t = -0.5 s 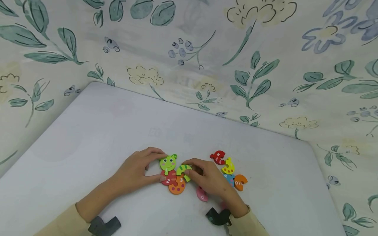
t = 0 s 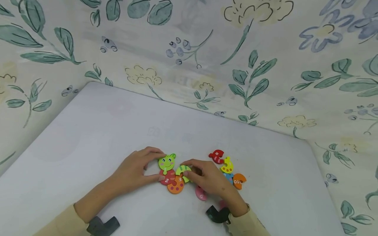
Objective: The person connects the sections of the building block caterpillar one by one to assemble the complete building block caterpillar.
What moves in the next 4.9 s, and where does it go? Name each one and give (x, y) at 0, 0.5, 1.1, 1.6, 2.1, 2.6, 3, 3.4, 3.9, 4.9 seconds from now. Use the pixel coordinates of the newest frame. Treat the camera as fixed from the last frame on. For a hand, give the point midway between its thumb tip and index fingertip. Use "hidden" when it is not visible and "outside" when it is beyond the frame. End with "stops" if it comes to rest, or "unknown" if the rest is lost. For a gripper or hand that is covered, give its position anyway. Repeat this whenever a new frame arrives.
green striped caterpillar piece: (183, 172) (182, 173) (182, 177) (186, 177) (185, 180) (187, 181) (186, 175) (185, 173) (184, 170) (195, 173)
right hand: (178, 171) (177, 172) (179, 176) (182, 177) (181, 178) (184, 178) (183, 173) (181, 170) (176, 167) (207, 164)

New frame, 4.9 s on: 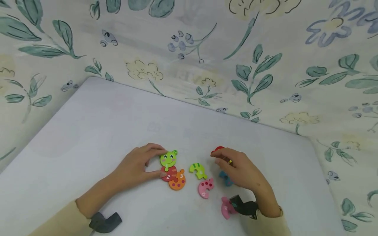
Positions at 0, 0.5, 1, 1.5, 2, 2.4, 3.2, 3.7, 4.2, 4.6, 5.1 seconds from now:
green striped caterpillar piece: (198, 170) (198, 170) (198, 170) (198, 170) (198, 170) (198, 170) (206, 167) (191, 169) stops
pink dotted caterpillar piece: (227, 207) (230, 212) (224, 213) (188, 173) (185, 169) (184, 171) (184, 174) stops
right hand: (209, 161) (219, 212) (217, 213) (184, 173) (178, 168) (175, 171) (197, 168) (182, 171) (184, 169) (181, 172) (191, 172)

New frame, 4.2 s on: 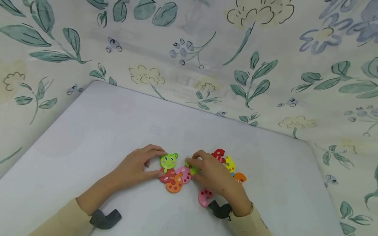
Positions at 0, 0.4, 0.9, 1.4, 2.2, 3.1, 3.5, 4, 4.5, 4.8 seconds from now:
pink dotted caterpillar piece: (205, 198) (205, 198) (205, 198) (205, 198) (208, 189) (226, 188) stops
blue caterpillar piece: (233, 176) (233, 176) (233, 176) (233, 176) (233, 176) (236, 173) (236, 175) (235, 175) (236, 171) (215, 167)
right hand: (183, 170) (181, 173) (191, 173) (215, 171) (199, 190) (228, 172) (230, 177) (229, 175) (227, 168) (209, 165)

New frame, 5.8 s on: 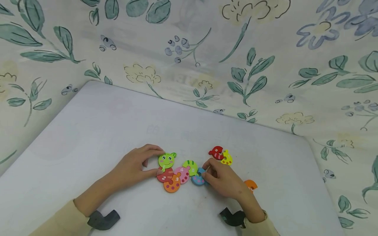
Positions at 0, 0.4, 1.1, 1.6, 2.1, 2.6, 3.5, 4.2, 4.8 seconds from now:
pink dotted caterpillar piece: (224, 187) (224, 187) (224, 187) (224, 187) (230, 188) (216, 185) (204, 195) stops
orange number 10 tail piece: (250, 186) (250, 186) (250, 186) (246, 186) (243, 186) (230, 181) (219, 187) stops
right hand: (198, 173) (198, 174) (195, 176) (222, 174) (231, 189) (220, 182) (207, 186) (209, 183) (209, 182)

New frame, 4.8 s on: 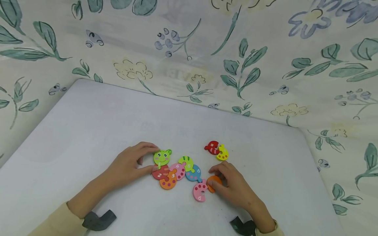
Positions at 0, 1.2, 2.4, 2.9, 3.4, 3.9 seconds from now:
orange number 10 tail piece: (214, 183) (214, 183) (213, 184) (214, 184) (215, 186) (224, 183)
right hand: (204, 178) (204, 178) (203, 178) (204, 178) (201, 184) (211, 182)

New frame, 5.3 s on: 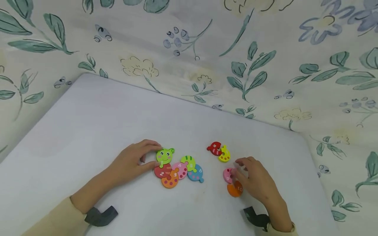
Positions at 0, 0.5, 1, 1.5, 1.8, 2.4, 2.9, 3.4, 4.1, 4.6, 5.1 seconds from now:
orange number 10 tail piece: (235, 189) (235, 189) (235, 189) (235, 189) (235, 189) (235, 189) (235, 189) (235, 189) (235, 188) (221, 193) (214, 194)
red striped number 8 piece: (215, 148) (211, 149) (214, 178) (211, 181) (210, 187) (204, 185) stops
right hand: (229, 166) (207, 149) (206, 178) (206, 185) (202, 188) (197, 186) (197, 185) (197, 186) (228, 186) (214, 196) (207, 197)

